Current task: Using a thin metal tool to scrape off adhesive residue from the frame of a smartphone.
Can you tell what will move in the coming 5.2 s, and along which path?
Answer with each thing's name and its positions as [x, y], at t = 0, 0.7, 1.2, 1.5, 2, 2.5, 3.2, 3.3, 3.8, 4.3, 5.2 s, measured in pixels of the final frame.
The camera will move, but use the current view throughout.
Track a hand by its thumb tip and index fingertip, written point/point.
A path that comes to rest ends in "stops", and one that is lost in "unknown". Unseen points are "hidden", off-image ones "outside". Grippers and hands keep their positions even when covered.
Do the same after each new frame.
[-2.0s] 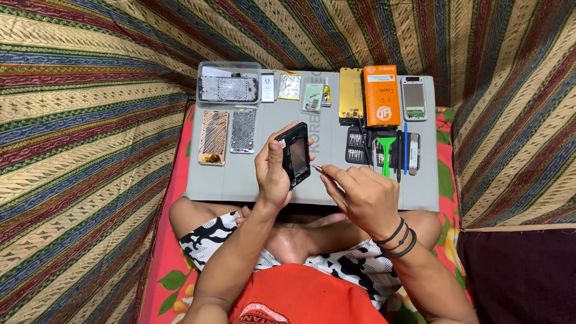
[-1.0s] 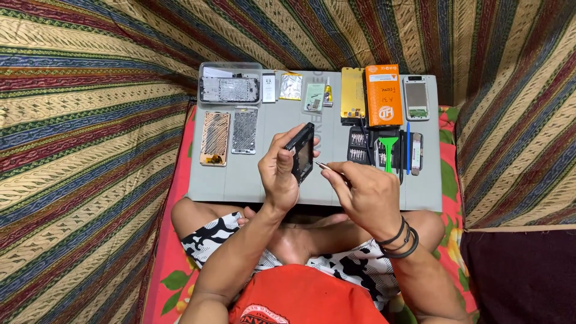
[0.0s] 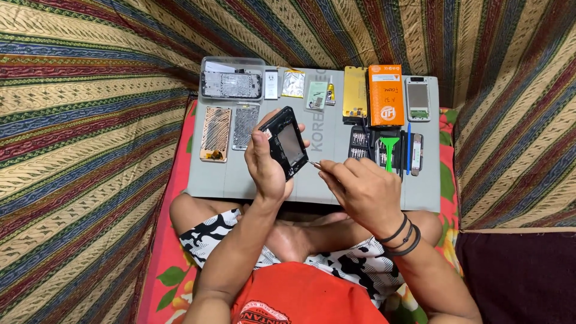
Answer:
black smartphone frame: [287, 143] [288, 143] [296, 136] [299, 139] [302, 139] [305, 139] [306, 139] stops
left hand: [253, 130]/[277, 110] [257, 138]/[276, 118] [262, 113]/[291, 105] [269, 115]/[294, 105] [278, 120]/[298, 104] [283, 124]/[300, 108] [283, 111]/[305, 97] [284, 111]/[307, 96] [287, 112]/[310, 99] [286, 115]/[308, 98] [284, 115]/[312, 101]
right hand: [325, 168]/[324, 164] [320, 166]/[322, 164] [322, 172]/[324, 169] [326, 170]/[327, 171] [330, 168]/[330, 170] [326, 168]/[324, 169] [320, 181]/[320, 178] [320, 181]/[319, 178] [321, 179]/[322, 176] [322, 179]/[323, 180] [320, 173]/[321, 170]

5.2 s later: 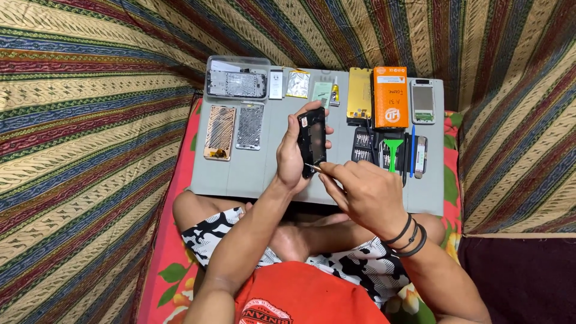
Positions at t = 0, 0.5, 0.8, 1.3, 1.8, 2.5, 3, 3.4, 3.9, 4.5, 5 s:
black smartphone frame: [313, 141] [314, 142] [314, 142] [316, 147] [319, 149] [320, 150] [322, 149] [310, 146] [299, 136] stops
thin metal tool: [320, 170] [321, 171] [321, 172] [327, 167] [326, 157] [329, 158] [332, 161] [337, 158] [317, 208] [326, 181] [344, 176]
left hand: [288, 115]/[317, 101] [296, 118]/[320, 103] [296, 119]/[319, 103] [295, 122]/[322, 109] [298, 124]/[327, 111] [305, 125]/[331, 113] [310, 130]/[333, 114] [291, 123]/[310, 106] [266, 115]/[290, 100] [264, 120]/[286, 102] [255, 115]/[283, 100]
right hand: [324, 172]/[325, 169] [327, 170]/[328, 168] [326, 173]/[325, 173] [331, 175]/[334, 169] [333, 161]/[330, 157] [339, 157]/[335, 155] [333, 165]/[332, 162] [340, 161]/[335, 153] [308, 201]/[303, 185] [308, 184]/[306, 181] [324, 176]/[324, 176]

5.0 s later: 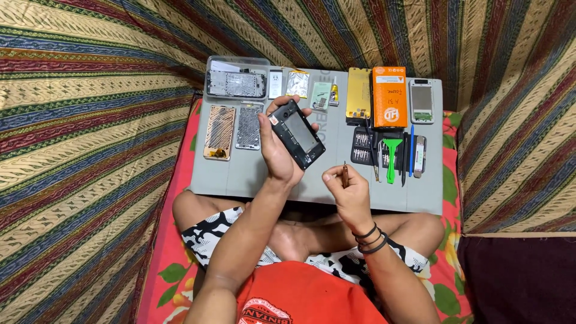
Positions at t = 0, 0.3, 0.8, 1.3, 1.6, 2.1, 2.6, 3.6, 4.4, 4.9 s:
black smartphone frame: [297, 134] [299, 137] [293, 136] [294, 136] [300, 140] [306, 147] [305, 147] [334, 142] [335, 149] [330, 156]
thin metal tool: [345, 176] [339, 181] [325, 182] [323, 181] [349, 175] [357, 175] [350, 175] [355, 164] [358, 165] [355, 168]
left hand: [255, 114]/[284, 99] [254, 114]/[286, 100] [248, 122]/[271, 106] [249, 119]/[272, 107] [257, 112]/[291, 104] [263, 117]/[306, 107] [267, 115]/[305, 108] [300, 156]/[292, 140] [308, 161]/[297, 145] [307, 161]/[297, 143]
right hand: [325, 175]/[324, 175] [319, 179]/[322, 173] [306, 182]/[306, 176] [314, 174]/[311, 174] [339, 168]/[333, 173] [342, 166]/[349, 160] [341, 171]/[338, 167] [348, 161]/[346, 160] [349, 165]/[350, 165] [345, 169]/[344, 168]

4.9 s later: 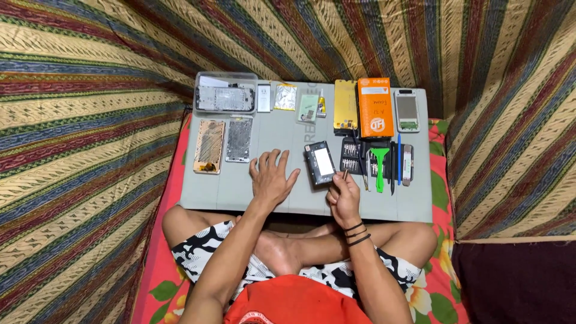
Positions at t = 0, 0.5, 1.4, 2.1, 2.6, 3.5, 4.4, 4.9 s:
black smartphone frame: [320, 164] [321, 162] [327, 160] stops
left hand: [298, 170]/[287, 153] [297, 171]/[287, 155] [297, 171]/[289, 153] [300, 164]/[288, 156] [315, 161]/[312, 147] [306, 179]/[300, 158] [305, 178]/[293, 155] [305, 180]/[295, 156]

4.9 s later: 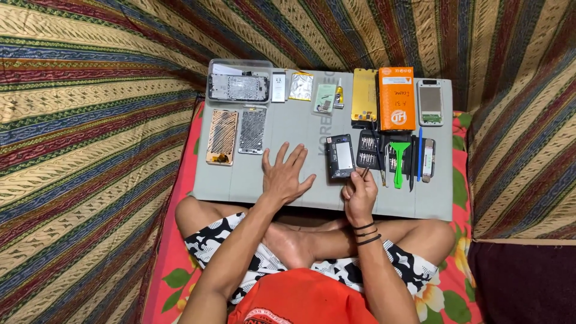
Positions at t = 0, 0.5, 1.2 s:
left hand: [314, 175]/[305, 150] [323, 170]/[312, 142] [308, 160]/[308, 146]

